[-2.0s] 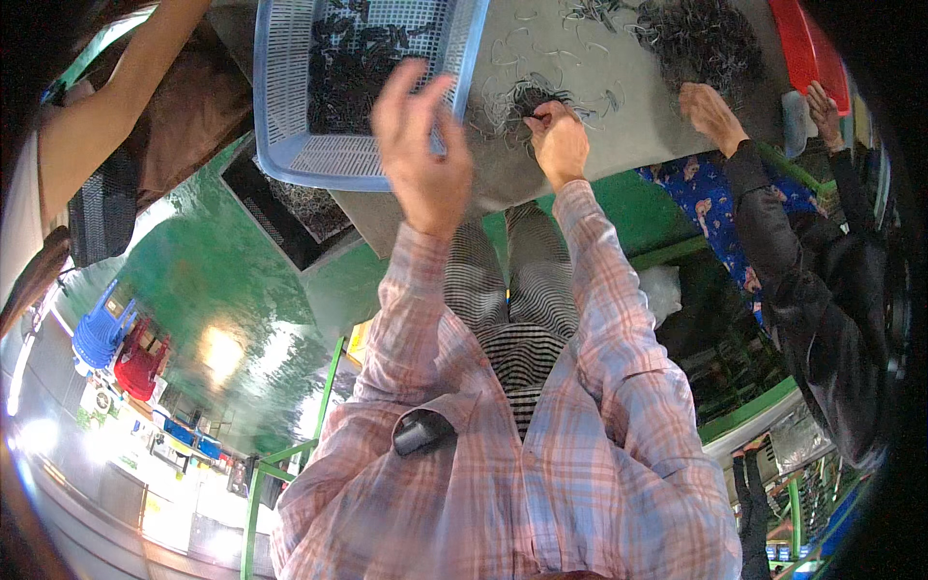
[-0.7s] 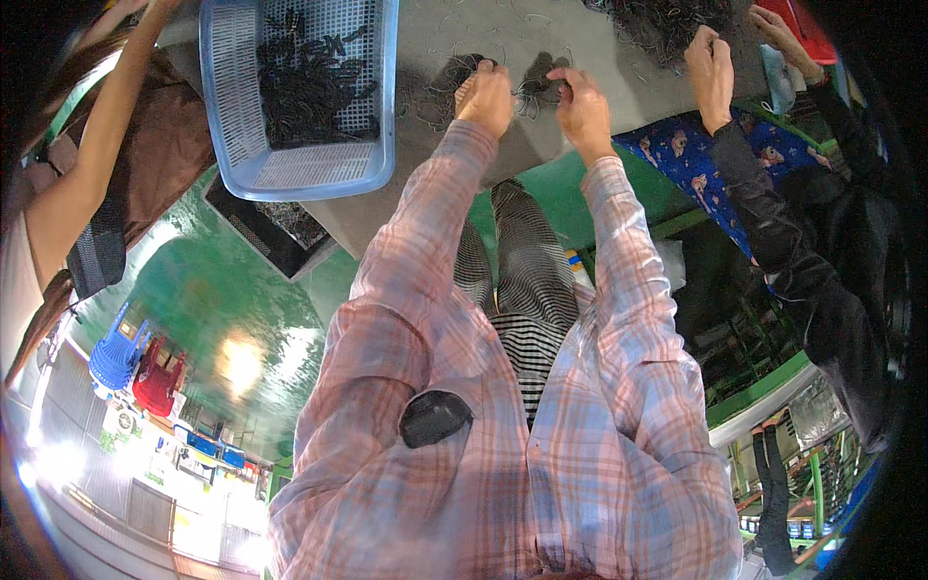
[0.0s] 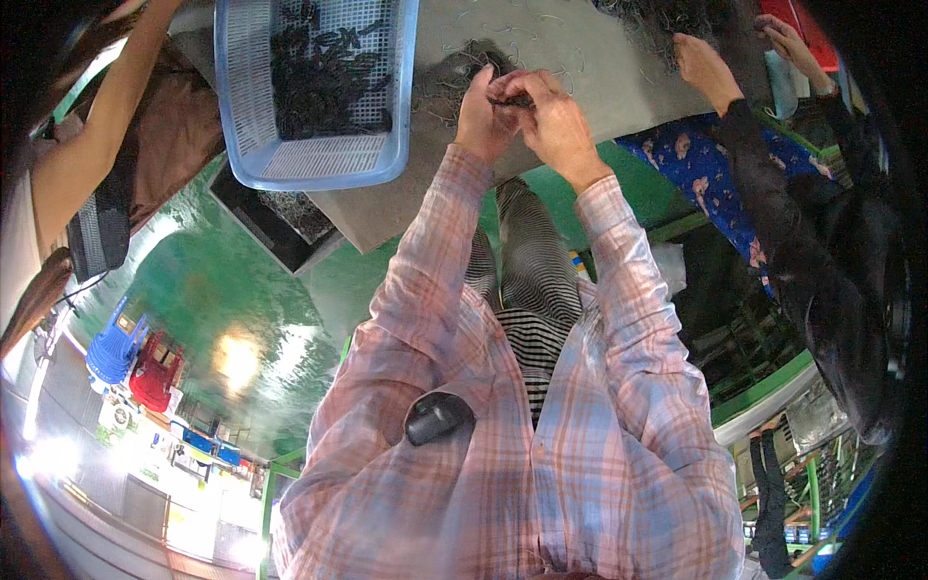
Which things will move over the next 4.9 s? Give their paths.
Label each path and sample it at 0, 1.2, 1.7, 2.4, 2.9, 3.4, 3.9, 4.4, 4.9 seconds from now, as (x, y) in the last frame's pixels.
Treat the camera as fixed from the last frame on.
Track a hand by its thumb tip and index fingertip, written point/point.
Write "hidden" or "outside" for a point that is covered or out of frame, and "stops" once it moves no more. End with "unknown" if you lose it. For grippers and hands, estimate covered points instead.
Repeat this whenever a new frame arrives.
handful of black plastic clips: (510, 99) (494, 69) (499, 74) hidden hidden (463, 104) (479, 103) (492, 102) hidden
left hand: (495, 70)/(517, 74) (487, 79)/(474, 70) (471, 74)/(471, 59) (465, 71)/(456, 41) (471, 71)/(466, 52) (445, 81)/(462, 80) (471, 109)/(472, 96) (499, 108)/(503, 93) (326, 114)/(311, 91)
right hand: (519, 101)/(520, 85) (512, 72)/(512, 61) (515, 83)/(514, 71) (538, 71)/(549, 63) (538, 108)/(548, 102) (493, 105)/(495, 90) (524, 94)/(520, 79) (529, 102)/(532, 93) (461, 71)/(458, 47)

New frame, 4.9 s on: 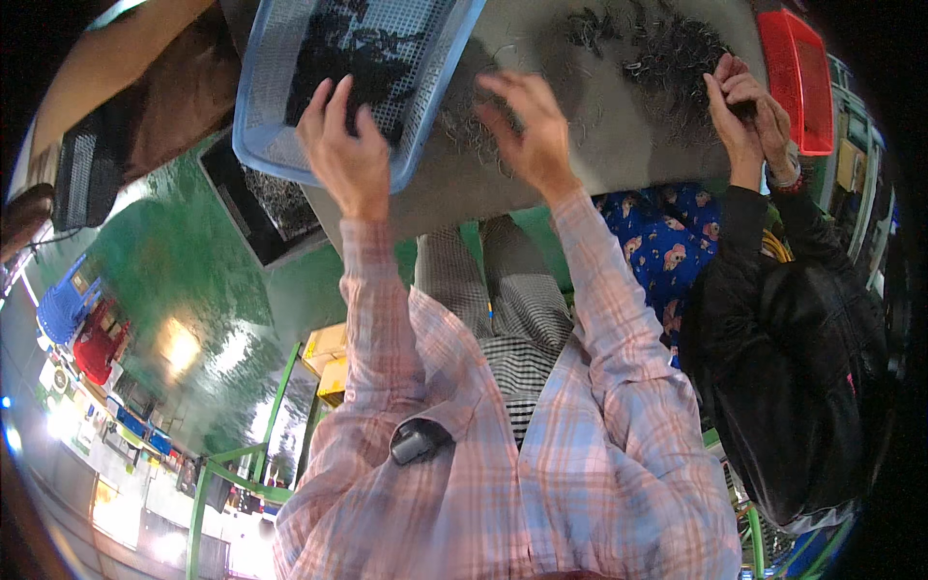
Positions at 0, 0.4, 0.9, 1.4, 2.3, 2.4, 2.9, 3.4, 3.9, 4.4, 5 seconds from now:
bunch of thin plastic trimmings: (467, 123) (467, 123) (467, 123) (467, 123) (467, 123) (467, 123) (467, 123) (467, 123) (467, 123) (486, 131) (507, 107)
left hand: (359, 107)/(353, 80) (415, 157)/(420, 128) (444, 155)/(449, 129) (451, 147)/(441, 135) (374, 165)/(368, 144) (447, 185)/(455, 164) (505, 143)/(496, 109) (513, 133)/(502, 111) (469, 148)/(454, 121) (476, 143)/(444, 109) (487, 113)/(471, 79)
right hand: (498, 101)/(500, 78) (499, 88)/(511, 57) (512, 123)/(508, 114) (500, 68)/(510, 57) (508, 93)/(512, 86) (502, 102)/(507, 95) (525, 98)/(519, 92) (527, 100)/(525, 96) (452, 60)/(451, 51) (478, 128)/(478, 90) (535, 30)/(554, 9)

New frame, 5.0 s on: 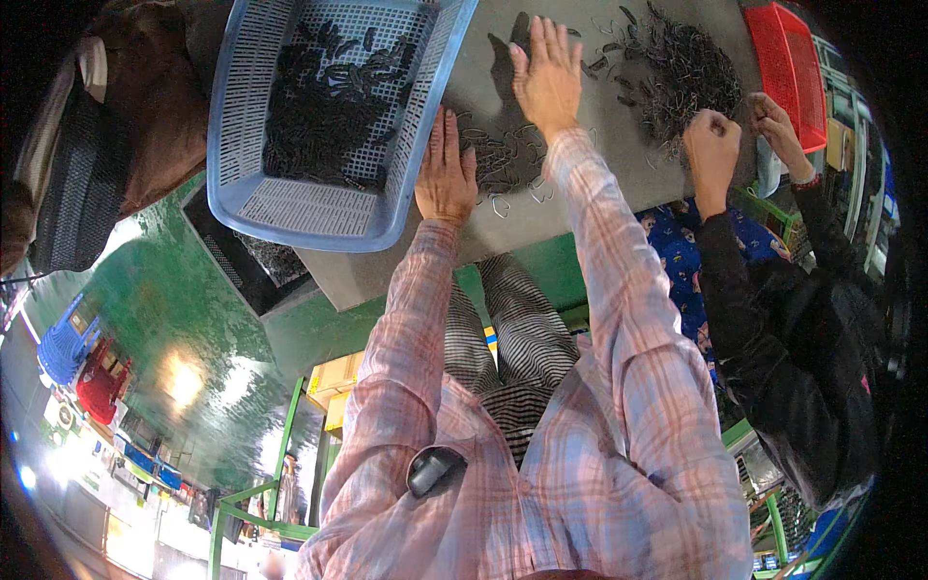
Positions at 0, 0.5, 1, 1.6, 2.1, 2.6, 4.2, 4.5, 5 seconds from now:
bunch of thin plastic trimmings: (502, 159) (502, 159) (502, 159) (476, 164) (480, 183) (160, 438) hidden hidden hidden
left hand: (469, 149)/(449, 114) (474, 146)/(452, 108) (492, 243)/(446, 173) (524, 160)/(534, 140) (526, 151)/(515, 142) (250, 286)/(263, 306) (497, 248)/(519, 254) (519, 260)/(528, 248) (480, 236)/(506, 227)
right hand: (513, 53)/(531, 27) (564, 144)/(593, 117) (552, 183)/(570, 149) (574, 172)/(575, 152) (598, 177)/(598, 160) (574, 179)/(575, 162) (461, 178)/(449, 139) (482, 243)/(466, 212) (497, 291)/(479, 271)

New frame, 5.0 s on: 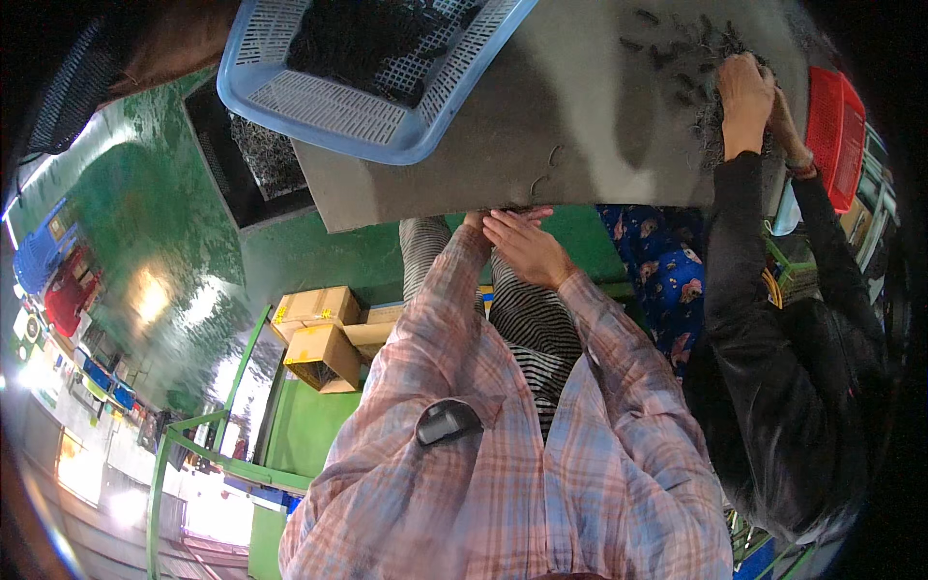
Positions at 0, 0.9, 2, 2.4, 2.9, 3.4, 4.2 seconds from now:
left hand: (494, 187)/(522, 185) (372, 226)/(374, 237) (460, 239)/(471, 217) (492, 192)/(495, 170) (547, 85)/(564, 32) (503, 120)/(525, 63) (525, 114)/(532, 88)
right hand: (502, 247)/(488, 221) (448, 244)/(439, 231) (672, 18)/(700, 22) (621, 20)/(652, 8) (668, 78)/(699, 76) (676, 70)/(700, 60) (606, 120)/(614, 105)

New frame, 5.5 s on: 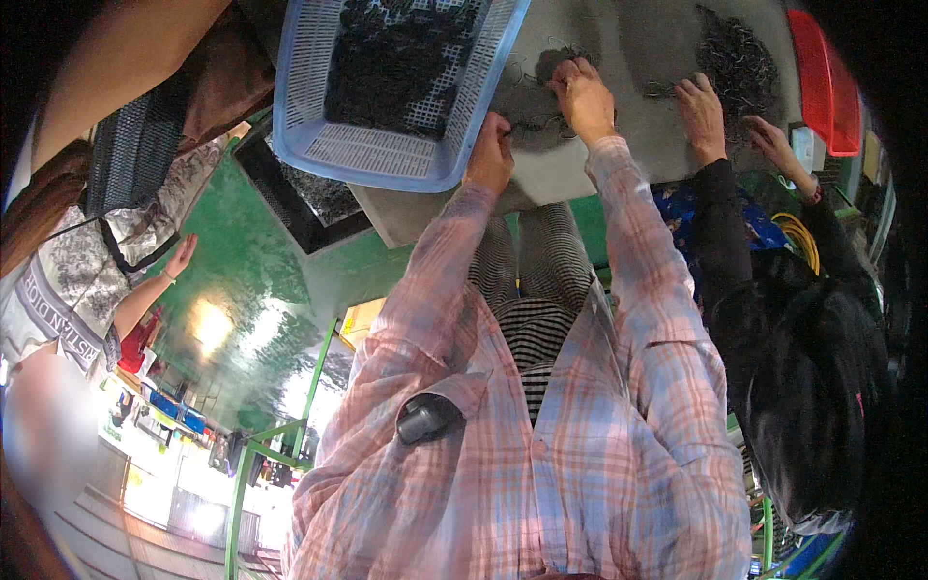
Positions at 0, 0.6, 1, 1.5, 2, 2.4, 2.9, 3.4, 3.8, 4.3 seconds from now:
handful of black plastic clips: (531, 116) (534, 83) (527, 76) (544, 71) (517, 82) (553, 94) (417, 51) hidden hidden hidden
small bunch of black plastic clips: hidden hidden (599, 111) (605, 114) (610, 117) (608, 120) (605, 124) (518, 79) hidden hidden
small bunch of black plastic clips: hidden hidden hidden hidden hidden hidden (552, 129) (556, 129) (559, 129) (532, 115)
left hand: (506, 138)/(508, 126) (538, 89)/(533, 76) (543, 62)/(543, 53) (569, 69)/(562, 61) (546, 73)/(539, 65) (578, 110)/(571, 96) (484, 50)/(470, 30) (529, 147)/(525, 131) (522, 147)/(521, 139) (532, 108)/(524, 100)
right hand: (554, 81)/(559, 72) (552, 95)/(559, 83) (611, 100)/(607, 105) (616, 60)/(620, 54) (606, 81)/(596, 81) (616, 125)/(619, 142) (593, 117)/(604, 120) (507, 78)/(520, 64) (582, 130)/(574, 122) (562, 126)/(559, 107)

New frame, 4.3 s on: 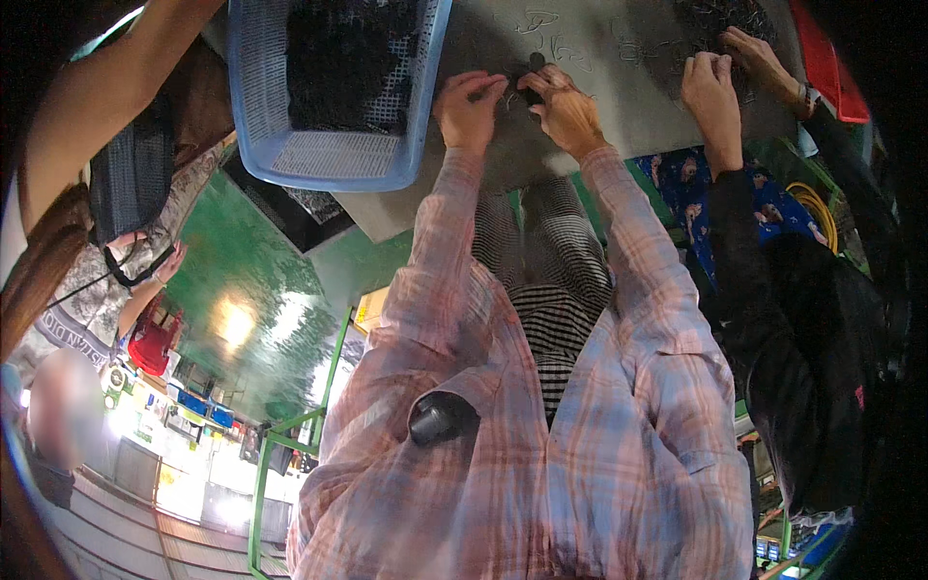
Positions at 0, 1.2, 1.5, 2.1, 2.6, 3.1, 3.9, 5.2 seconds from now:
blue plastic basket: (338, 75) (338, 75) (338, 75) (338, 75) (338, 75) outside (255, 93) (255, 93)
small bunch of black plastic clips: (505, 93) (533, 66) (542, 59) (510, 82) (533, 91) hidden hidden hidden
left hand: (498, 85)/(490, 78) (516, 55)/(514, 56) (543, 50)/(527, 42) (502, 53)/(512, 55) (523, 68)/(539, 75) (417, 9)/(438, 30) (451, 134)/(443, 96) (336, 182)/(309, 156)
right hand: (537, 100)/(531, 81) (562, 73)/(558, 56) (554, 73)/(550, 49) (561, 72)/(553, 48) (570, 75)/(572, 65) (585, 14)/outside (507, 115)/(528, 74) (367, 151)/(354, 107)

